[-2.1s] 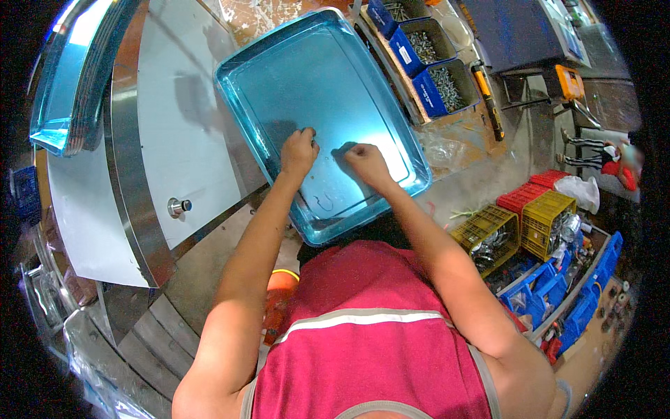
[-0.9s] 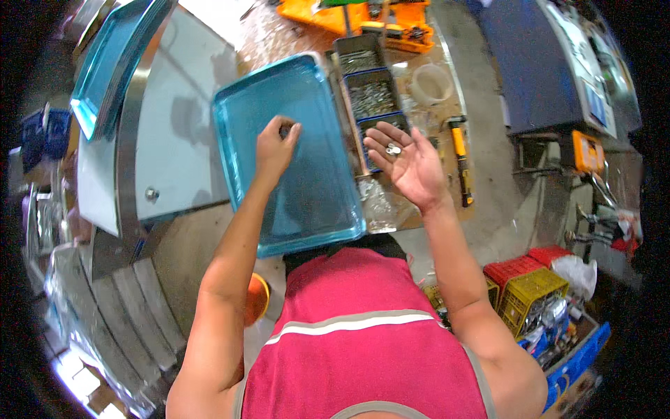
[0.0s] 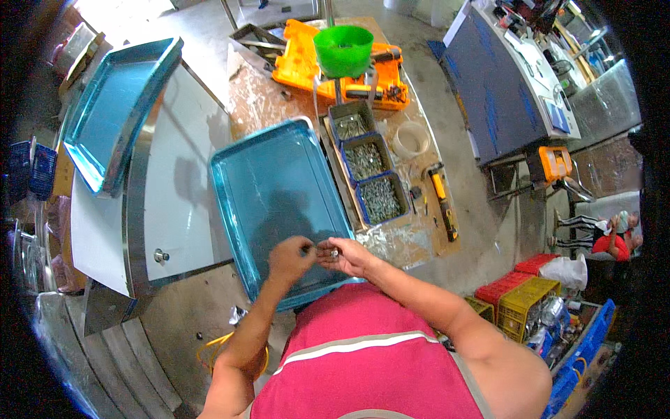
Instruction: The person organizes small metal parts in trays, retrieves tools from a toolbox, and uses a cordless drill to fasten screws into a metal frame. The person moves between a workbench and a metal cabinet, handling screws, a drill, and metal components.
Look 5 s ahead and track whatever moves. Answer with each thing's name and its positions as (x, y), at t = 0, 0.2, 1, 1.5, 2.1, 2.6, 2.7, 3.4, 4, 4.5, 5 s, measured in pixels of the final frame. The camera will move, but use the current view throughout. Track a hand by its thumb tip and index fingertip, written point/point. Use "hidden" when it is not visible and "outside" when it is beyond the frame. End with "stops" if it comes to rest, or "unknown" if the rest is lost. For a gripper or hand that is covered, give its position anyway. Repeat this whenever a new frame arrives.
small black block: (416, 193) (416, 193) (416, 193) (416, 193) (413, 194) (433, 203) (437, 214) (430, 229) stops
left hand: (310, 249)/(305, 242) (294, 242)/(290, 235) (284, 255)/(284, 252) (391, 254)/(387, 248) (394, 228)/(387, 222) (408, 240)/(399, 234) (410, 239)/(402, 234) (411, 239)/(406, 235) (403, 238)/(408, 243) (404, 242)/(402, 246) (413, 218)/(402, 218)
right hand: (329, 238)/(318, 244) (340, 193)/(331, 192) (417, 75)/(411, 64) (444, 220)/(445, 217) (416, 199)/(413, 189) (430, 210)/(430, 195) (434, 221)/(434, 206) (389, 205)/(383, 196) (411, 96)/(414, 89) (392, 59)/(395, 51) (407, 177)/(404, 174)

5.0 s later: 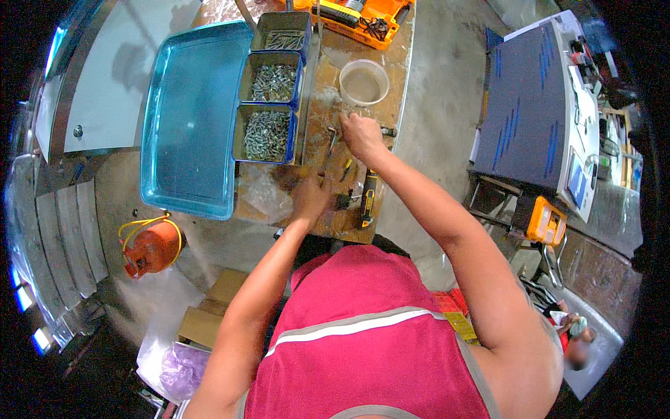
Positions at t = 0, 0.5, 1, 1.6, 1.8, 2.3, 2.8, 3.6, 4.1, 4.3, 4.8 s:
round clear plastic container: (363, 83) (363, 83) (363, 83) (363, 83) (363, 83) (363, 83) (363, 83) (363, 83) (360, 86) (367, 93) (382, 124)
small black block: (342, 201) (342, 201) (342, 201) (342, 201) (342, 201) (342, 201) (334, 217) (383, 153) (348, 86) (353, 88) (369, 113)
small yellow driver bit: (347, 167) (347, 167) (348, 168) (359, 172) (363, 173) (373, 176) (374, 165) (376, 145) (381, 128) (383, 121) (387, 106)
left hand: (330, 177)/(321, 171) (334, 168)/(322, 164) (331, 151)/(322, 147) (289, 91)/(285, 88) outside (340, 146)/(333, 139) (325, 199)/(336, 203) (317, 188)/(312, 183) (323, 182)/(317, 178) (340, 159)/(333, 154) (357, 80)/(350, 65)
right hand: (348, 127)/(347, 123) (346, 128)/(348, 122) (356, 169)/(353, 161) (350, 169)/(349, 165) (347, 166)/(349, 161) (372, 178)/(371, 176) (338, 216)/(334, 205) (369, 159)/(380, 142) (377, 90)/(386, 81) (382, 102)/(390, 88) (403, 133)/(408, 117)

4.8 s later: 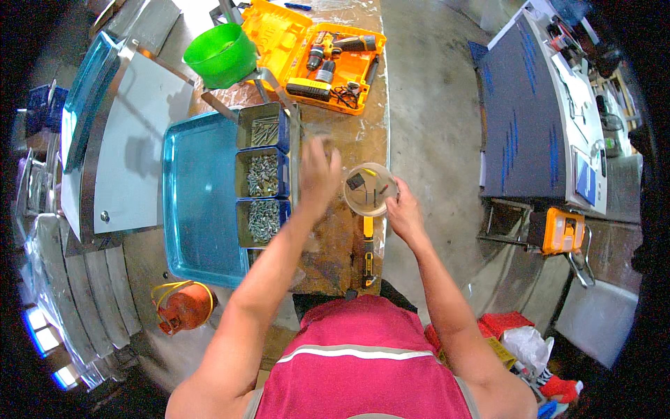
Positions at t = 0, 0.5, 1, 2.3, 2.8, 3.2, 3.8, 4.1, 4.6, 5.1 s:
round clear plastic container: (370, 190) (411, 252) (410, 249) (355, 294) (349, 329) (379, 412) outside outside outside hidden
small black block: (356, 181) (401, 241) (397, 238) hidden hidden hidden hidden hidden hidden hidden
left hand: (336, 156)/(327, 143) (319, 134)/(309, 127) (354, 171)/(349, 164) (300, 308)/(297, 305) (364, 353)/(352, 353) (393, 409)/(392, 409) outside outside outside (391, 361)/(393, 360)
right hand: (389, 197)/(392, 178) (428, 262)/(435, 245) (429, 262)/(435, 244) (373, 298)/(357, 280) (345, 318)/(334, 315) (366, 354)/(356, 353) (377, 315)/(378, 308) (391, 313)/(388, 307) (413, 288)/(411, 276) (393, 320)/(392, 315)

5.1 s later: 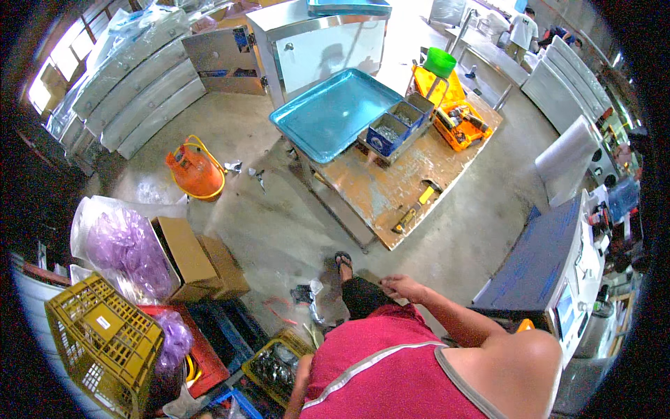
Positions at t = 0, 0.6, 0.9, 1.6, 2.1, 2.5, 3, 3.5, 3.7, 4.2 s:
blue metal tray: (335, 113) (337, 114) (333, 111) (222, 128) (161, 110) (175, 88) (273, 9) outside outside outside
left hand: (316, 353)/(315, 357) (262, 272)/(257, 275) (256, 220)/(256, 227) (172, 155)/(175, 157) (136, 98)/(140, 91) (118, 48)/(115, 42) outside (247, 11)/(249, 7) (258, 42)/(261, 40) (284, 92)/(289, 93)
right hand: (382, 283)/(379, 285) (330, 158)/(331, 167) (322, 160)/(324, 164) (254, 189)/(263, 197) (255, 184)/(262, 184) (246, 156)/(259, 140) (302, 58)/(295, 64) outside outside (230, 13)/(241, 4)

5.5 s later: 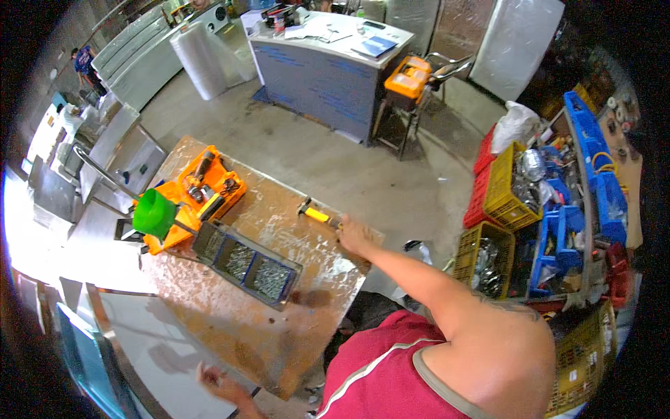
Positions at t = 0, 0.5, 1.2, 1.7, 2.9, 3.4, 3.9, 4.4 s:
yellow and black claw hammer: (327, 220) (437, 194) (477, 230) (462, 183) (448, 81) (417, 75) (439, 77) (433, 81)
toolbox with orange lid: (408, 79) (408, 79) (408, 79) (412, 74) (405, 50) stops
left hand: (217, 364)/(202, 360) (379, 217)/(376, 212) (428, 129)/(430, 124) (419, 103)/(423, 101) (404, 77)/(401, 77) (405, 75)/(401, 72) (415, 86)/(421, 83) (419, 99)/(411, 102)
right hand: (339, 233)/(347, 226) (430, 209)/(434, 212) (464, 241)/(464, 245) (459, 199)/(459, 203) (441, 90)/(441, 91) (413, 85)/(416, 87) (431, 88)/(432, 87) (424, 90)/(426, 91)

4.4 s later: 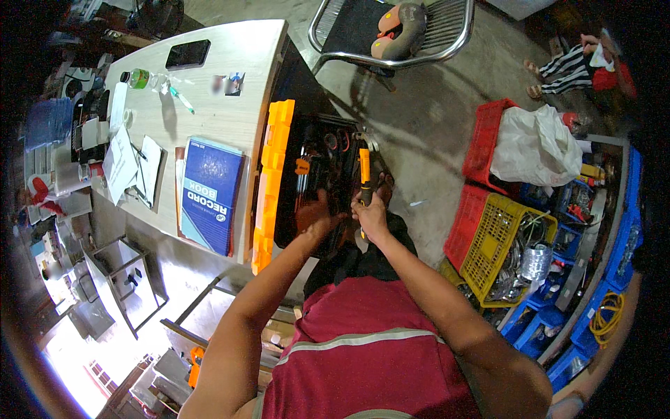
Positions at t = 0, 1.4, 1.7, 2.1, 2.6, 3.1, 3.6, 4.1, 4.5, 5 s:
yellow and black claw hammer: (365, 183) (343, 170) (343, 168) (418, 180) (325, 202) (321, 199) hidden hidden hidden hidden
yellow-handled pliers: hidden (337, 209) (332, 200) (398, 203) hidden hidden hidden hidden hidden hidden
black toolbox insert tray: (322, 183) (322, 183) (322, 183) (313, 196) (292, 224) (289, 225) (323, 186) stops
left hand: (343, 229)/(334, 219) (329, 213)/(335, 218) (312, 196)/(307, 193) (310, 185)/(303, 184) (280, 228)/(281, 249) (277, 226)/(279, 250) (312, 181)/(299, 172) (316, 186)/(308, 180) (321, 192)/(310, 180) (324, 226)/(307, 212)
right hand: (350, 204)/(356, 198) (327, 187)/(344, 180) (328, 193)/(336, 184) (393, 209)/(399, 190) (319, 226)/(330, 210) (319, 215)/(320, 210) (368, 229)/(370, 224) (359, 219)/(359, 215) (360, 204)/(361, 194) (353, 142)/(350, 130)

